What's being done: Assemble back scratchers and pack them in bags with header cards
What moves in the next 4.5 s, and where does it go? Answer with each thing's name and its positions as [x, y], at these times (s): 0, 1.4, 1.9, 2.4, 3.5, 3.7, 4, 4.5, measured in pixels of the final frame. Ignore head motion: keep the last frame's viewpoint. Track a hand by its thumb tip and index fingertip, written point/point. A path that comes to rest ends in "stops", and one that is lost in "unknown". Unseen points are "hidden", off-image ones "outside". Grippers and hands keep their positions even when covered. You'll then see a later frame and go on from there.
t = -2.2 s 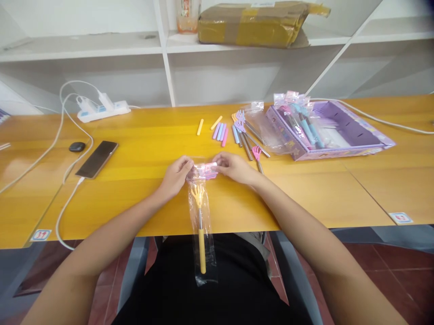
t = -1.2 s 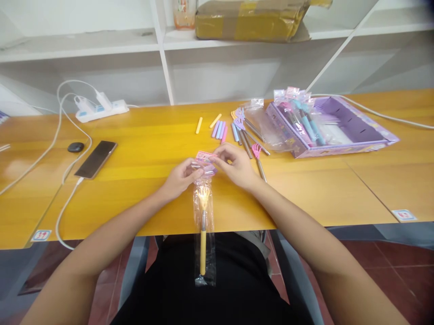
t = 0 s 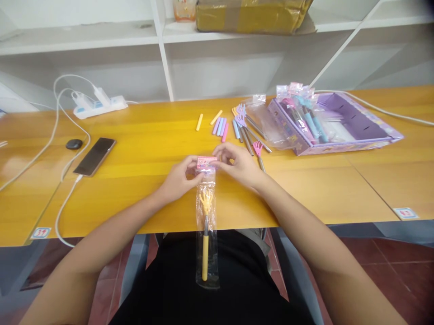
yellow back scratcher in clear bag: [206, 231] [207, 231] [208, 232] [208, 230] [209, 229] [209, 226] [205, 175] [309, 101]
pink header card: [207, 162] [205, 169] [206, 176] [207, 172] [207, 171] [204, 166] [172, 138] [290, 83]
left hand: [206, 176]/[206, 163] [204, 177]/[212, 167] [201, 176]/[210, 172] [203, 177]/[204, 168] [211, 190]/[207, 168] [210, 183]/[206, 166] [183, 147]/[180, 144] [194, 156]/[194, 158]
right hand: [210, 164]/[214, 158] [212, 159]/[215, 162] [211, 160]/[214, 163] [213, 158]/[216, 162] [206, 173]/[211, 176] [209, 169]/[211, 175] [205, 187]/[206, 181] [305, 99]/[302, 109]

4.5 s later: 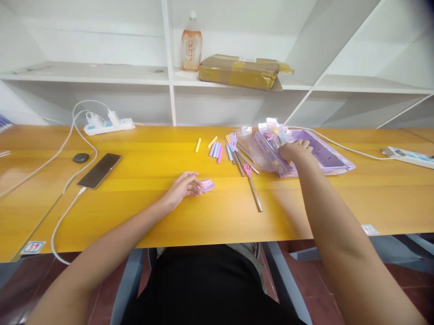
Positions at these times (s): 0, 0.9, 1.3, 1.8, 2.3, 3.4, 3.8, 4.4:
yellow back scratcher in clear bag: [284, 137] [286, 147] stops
left hand: [197, 173]/[196, 175] [118, 159]/[106, 149] [120, 169]/[111, 163] [117, 166]/[106, 160] [118, 166]/[107, 159] [207, 157]/[214, 153] [208, 158]/[212, 157] [204, 157]/[206, 155]
right hand: [283, 134]/[282, 141] [268, 154]/[260, 155] [265, 157]/[258, 159] [257, 160]/[252, 162] [252, 162]/[247, 164] [248, 162]/[244, 164] [246, 162]/[243, 166] [246, 164]/[246, 161]

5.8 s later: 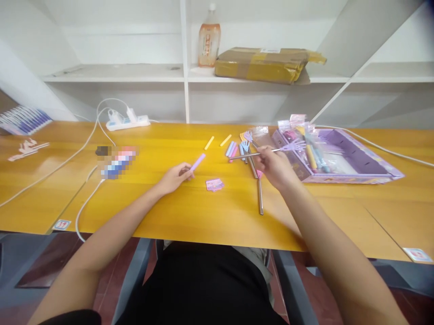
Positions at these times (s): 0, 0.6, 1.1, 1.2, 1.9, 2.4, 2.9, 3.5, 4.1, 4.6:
purple handle grip: [197, 163] [201, 170] [202, 173] [202, 173] [203, 175] [204, 177] [206, 182] [207, 182] [207, 184] [210, 185]
telescopic rod with purple claw: [261, 153] [247, 163] [243, 165] [242, 165] [242, 165] [242, 165] [239, 169] [242, 172] [236, 177] [237, 177]
left hand: [195, 173]/[192, 173] [193, 176]/[194, 175] [194, 177]/[196, 177] [193, 177]/[195, 177] [193, 179]/[196, 179] [194, 182]/[197, 181] [197, 186]/[200, 186] [197, 185]/[200, 188] [197, 187]/[199, 193] [201, 189]/[205, 190]
right hand: [256, 147]/[263, 155] [248, 156]/[243, 163] [244, 159]/[238, 166] [243, 159]/[238, 167] [241, 161]/[238, 170] [241, 162]/[236, 168] [232, 169]/[227, 176] [257, 155]/[230, 161] [241, 166]/[219, 172] [244, 164]/[220, 165]

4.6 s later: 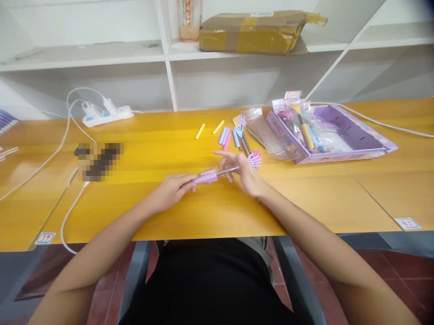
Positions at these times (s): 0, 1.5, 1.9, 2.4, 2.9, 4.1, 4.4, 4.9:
purple handle grip: [203, 179] [123, 188] [132, 190] [177, 201] [193, 205] [129, 205] [128, 204] [169, 207]
telescopic rod with purple claw: [232, 170] [228, 184] [227, 189] [218, 197] [210, 204] [222, 200] [222, 200] [215, 204]
left hand: [194, 184]/[199, 185] [120, 181]/[113, 192] [131, 186]/[126, 195] [171, 197]/[168, 204] [186, 203]/[183, 207] [127, 200]/[127, 204] [127, 199]/[128, 202] [168, 205]/[163, 211]
right hand: [238, 153]/[213, 156] [330, 178]/[330, 182] [318, 190]/[319, 188] [259, 198]/[251, 199] [229, 203]/[226, 207] [312, 197]/[308, 196] [312, 195]/[309, 194] [262, 203]/[253, 203]

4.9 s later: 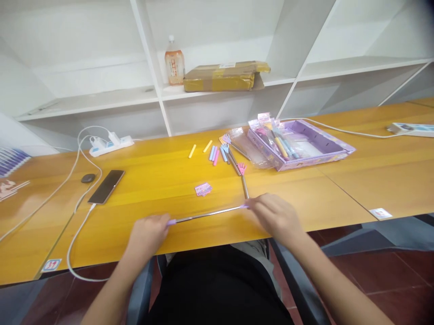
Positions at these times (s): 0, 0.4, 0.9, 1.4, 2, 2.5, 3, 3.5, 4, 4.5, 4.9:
purple handle grip: [170, 222] [185, 224] [185, 224] [123, 226] [130, 226] [192, 224] [189, 224] [189, 223] [187, 221] [186, 221] [186, 217]
telescopic rod with purple claw: [210, 214] [201, 222] [202, 222] [211, 210] [214, 211] [207, 220] [204, 220] [205, 220] [204, 216] [204, 216] [202, 208]
clear plastic bag: hidden hidden hidden hidden hidden hidden hidden hidden [244, 143] [244, 142] [254, 126]
left hand: [169, 220]/[164, 226] [183, 220]/[179, 226] [184, 220]/[181, 225] [124, 220]/[125, 220] [133, 220]/[132, 223] [192, 227]/[187, 228] [190, 225]/[185, 230] [190, 224]/[185, 229] [189, 222]/[184, 228] [190, 222]/[184, 228] [187, 218]/[192, 203]
right hand: [249, 208]/[243, 208] [217, 218]/[217, 223] [220, 218]/[218, 224] [295, 196]/[294, 196] [293, 195]/[291, 196] [228, 213]/[225, 217] [219, 216]/[220, 221] [219, 217]/[218, 221] [248, 152]/[253, 149] [257, 152]/[256, 154] [256, 148]/[256, 151]

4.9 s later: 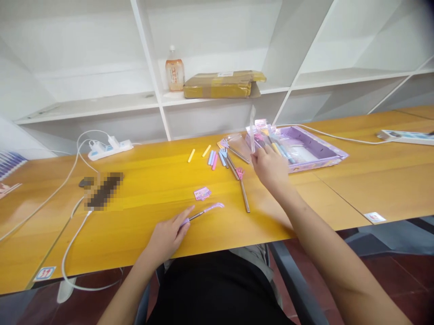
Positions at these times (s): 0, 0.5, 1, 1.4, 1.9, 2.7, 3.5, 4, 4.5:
purple handle grip: [185, 222] [185, 222] [188, 222] [186, 217] [200, 218] [237, 230] [242, 225] [237, 230] [238, 232]
telescopic rod with purple claw: [201, 213] [201, 213] [197, 200] [190, 196] [216, 196] [218, 226] [222, 221] [217, 225] [217, 226]
clear plastic bag: [252, 132] [248, 141] [199, 183] [172, 208] [181, 212] [155, 212] [167, 215] [176, 206] [173, 209]
left hand: [187, 223]/[192, 208] [186, 223]/[193, 207] [193, 224]/[200, 223] [190, 220]/[195, 223] [192, 225]/[200, 232] [163, 207]/[172, 213] [164, 207]/[171, 214] [181, 214]/[180, 215] [183, 215]/[178, 216]
right hand: [254, 154]/[255, 156] [253, 146]/[255, 146] [204, 220]/[203, 225] [202, 214]/[203, 218] [206, 203]/[204, 211] [232, 229]/[230, 233] [236, 225]/[233, 227] [230, 228]/[229, 232] [231, 230]/[230, 235]

